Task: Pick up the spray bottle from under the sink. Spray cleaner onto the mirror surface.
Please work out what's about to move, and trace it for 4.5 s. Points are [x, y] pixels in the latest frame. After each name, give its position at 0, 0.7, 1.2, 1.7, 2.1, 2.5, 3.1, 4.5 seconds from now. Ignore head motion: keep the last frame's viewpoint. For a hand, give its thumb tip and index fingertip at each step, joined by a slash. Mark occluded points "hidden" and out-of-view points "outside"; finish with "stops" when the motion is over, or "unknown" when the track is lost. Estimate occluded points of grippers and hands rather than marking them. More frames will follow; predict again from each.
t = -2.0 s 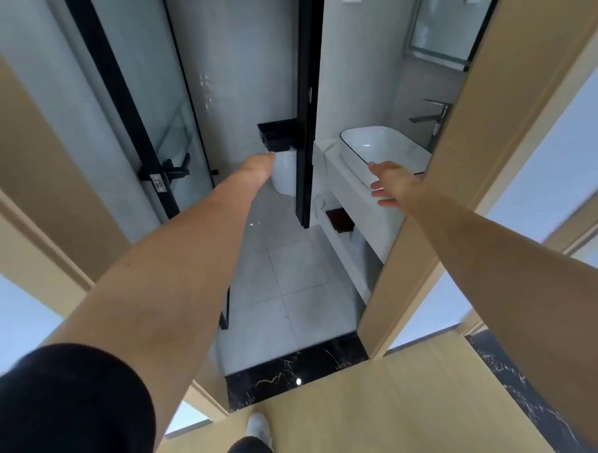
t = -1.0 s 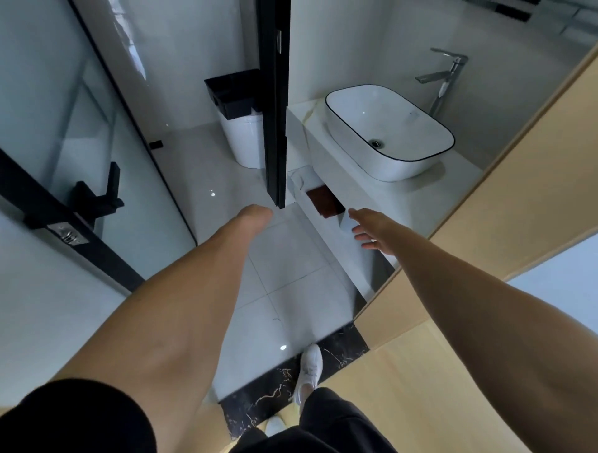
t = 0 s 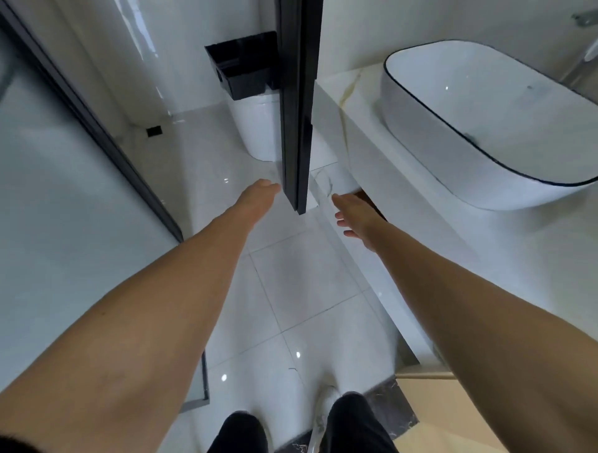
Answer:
white spray bottle with green trigger: [398, 252] [398, 252] [398, 252] [399, 248] [397, 251] [394, 260] [329, 248] hidden
left hand: [277, 183]/[273, 182] [306, 222]/[303, 213] [352, 232]/[351, 218] [389, 247]/[398, 238] [387, 245]/[395, 237] [389, 247]/[395, 241] [323, 243]/[325, 235] unknown
right hand: [333, 197]/[335, 204] [343, 241]/[348, 238] [396, 260]/[408, 259] [399, 244]/[422, 240] [402, 245]/[417, 240] [408, 245]/[412, 247] [341, 233]/[337, 235] unknown

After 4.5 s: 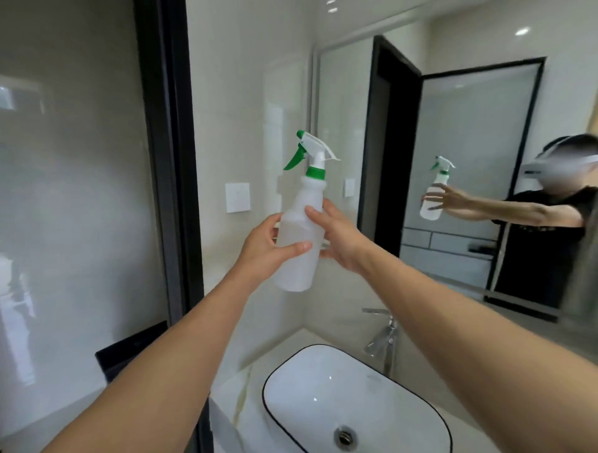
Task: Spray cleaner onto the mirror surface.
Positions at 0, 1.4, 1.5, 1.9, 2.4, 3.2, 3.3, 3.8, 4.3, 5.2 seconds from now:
white spray bottle with green trigger: [303, 224] [371, 188] [363, 190] [353, 191] [347, 193] [350, 186] [351, 183] [334, 175] [321, 153] [306, 150]
left hand: [311, 246]/[295, 219] [363, 111]/[372, 121] [367, 111]/[370, 121] [361, 117]/[359, 127] [357, 113]/[351, 137] [360, 163]/[368, 141] [364, 174]/[371, 141] [358, 153]/[353, 138] [345, 124]/[336, 117] [326, 125]/[318, 116]
right hand: [306, 207]/[303, 201] [378, 159]/[382, 165] [371, 162]/[375, 169] [362, 165]/[371, 169] [357, 170]/[359, 176] [361, 160]/[365, 159] [362, 155]/[368, 155] [353, 156]/[349, 155] [316, 170]/[337, 149] [300, 169]/[323, 150]

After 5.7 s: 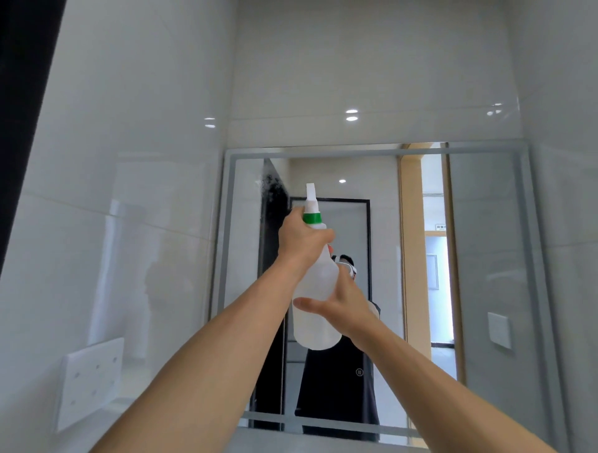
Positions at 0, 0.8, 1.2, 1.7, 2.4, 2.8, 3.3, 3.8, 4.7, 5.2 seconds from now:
white spray bottle with green trigger: [316, 276] [394, 275] [430, 284] [512, 288] [511, 307] [364, 312] [249, 351] [253, 367] [397, 374] [487, 407]
left hand: [328, 238]/[318, 227] [412, 237]/[401, 218] [454, 247]/[436, 229] [542, 245]/[522, 222] [533, 263]/[512, 244] [378, 277]/[364, 257] [259, 315]/[251, 297] [268, 332]/[260, 305] [418, 342]/[404, 309] [513, 367]/[488, 336]
right hand: [295, 300]/[322, 268] [369, 299]/[400, 272] [404, 310]/[434, 281] [483, 315]/[521, 284] [477, 334]/[516, 301] [342, 346]/[369, 303] [224, 393]/[256, 343] [228, 413]/[262, 361] [370, 408]/[404, 364] [461, 443]/[496, 399]

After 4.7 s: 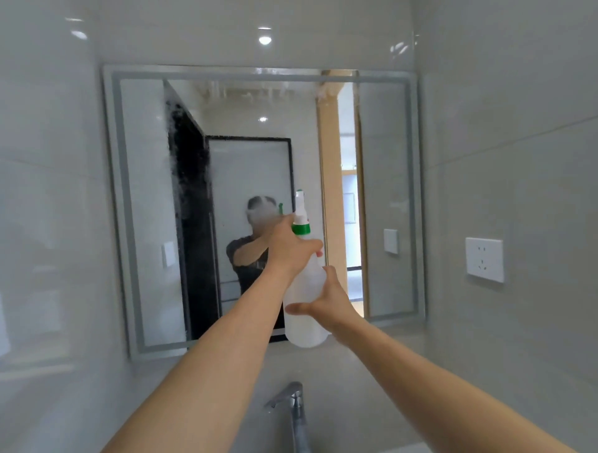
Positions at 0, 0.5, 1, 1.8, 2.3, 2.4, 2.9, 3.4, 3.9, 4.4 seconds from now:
white spray bottle with green trigger: [306, 277] [369, 287] [421, 308] [417, 363] [408, 400] [408, 402] [369, 347] [317, 341] [251, 347] [212, 359]
left hand: [321, 249]/[310, 225] [387, 255]/[373, 236] [436, 273]/[425, 255] [429, 328]/[417, 311] [421, 367]/[407, 348] [421, 370]/[407, 351] [381, 314]/[366, 294] [328, 308]/[315, 287] [261, 311]/[249, 288] [223, 322]/[208, 299]
right hand: [284, 307]/[312, 270] [350, 315]/[377, 281] [399, 336]/[425, 302] [400, 394]/[421, 357] [390, 436]/[411, 398] [391, 438]/[410, 400] [351, 379]/[371, 341] [300, 375]/[322, 334] [232, 385]/[257, 342] [193, 401]/[220, 352]

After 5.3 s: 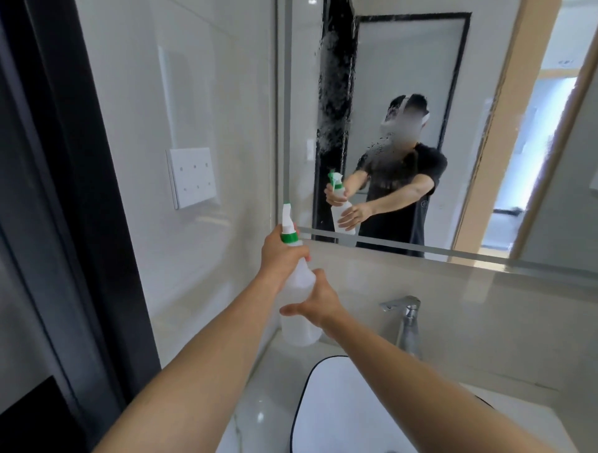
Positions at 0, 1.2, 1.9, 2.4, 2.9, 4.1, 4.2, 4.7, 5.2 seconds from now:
white spray bottle with green trigger: [297, 284] [377, 324] [479, 346] [538, 358] [526, 199] [368, 129] [362, 132] [493, 130] outside
left hand: [310, 256]/[300, 236] [393, 301]/[384, 281] [494, 328]/[484, 306] [559, 337]/[549, 308] [556, 172]/[546, 137] [379, 81]/[366, 63] [374, 86]/[362, 72] [530, 84]/[517, 53] outside
right hand: [281, 309]/[305, 281] [352, 348]/[383, 319] [442, 370]/[479, 349] [494, 376]/[540, 358] [482, 231]/[528, 196] [347, 166]/[369, 128] [339, 169]/[362, 132] [451, 164]/[497, 122] [544, 228]/outside

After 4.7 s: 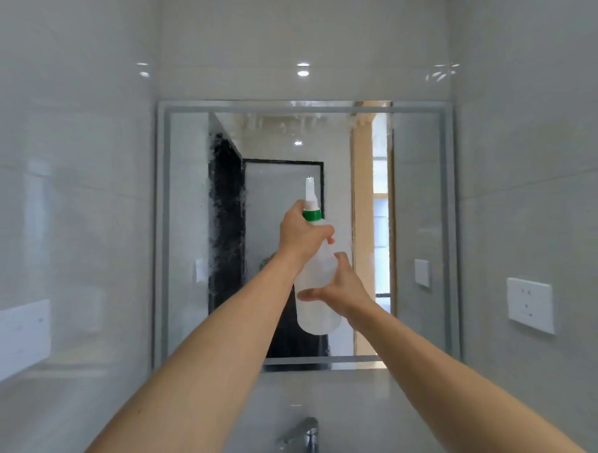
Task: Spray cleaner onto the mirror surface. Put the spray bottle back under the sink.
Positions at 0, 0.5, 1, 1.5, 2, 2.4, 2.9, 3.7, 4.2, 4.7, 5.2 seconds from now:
white spray bottle with green trigger: [317, 267] [396, 310] [281, 356] [250, 403] [375, 410] outside outside outside outside hidden hidden
left hand: [333, 235]/[321, 215] [412, 278]/[399, 260] [298, 324]/[291, 297] [272, 370]/[261, 339] [368, 389]/[361, 348] outside outside outside outside [333, 379]/[333, 364] outside/[205, 435]
right hand: [297, 293]/[324, 257] [374, 336]/[400, 302] [261, 390]/[289, 348] [227, 441]/[261, 392] [358, 446]/[382, 398] outside outside outside outside [377, 396]/[373, 383] outside

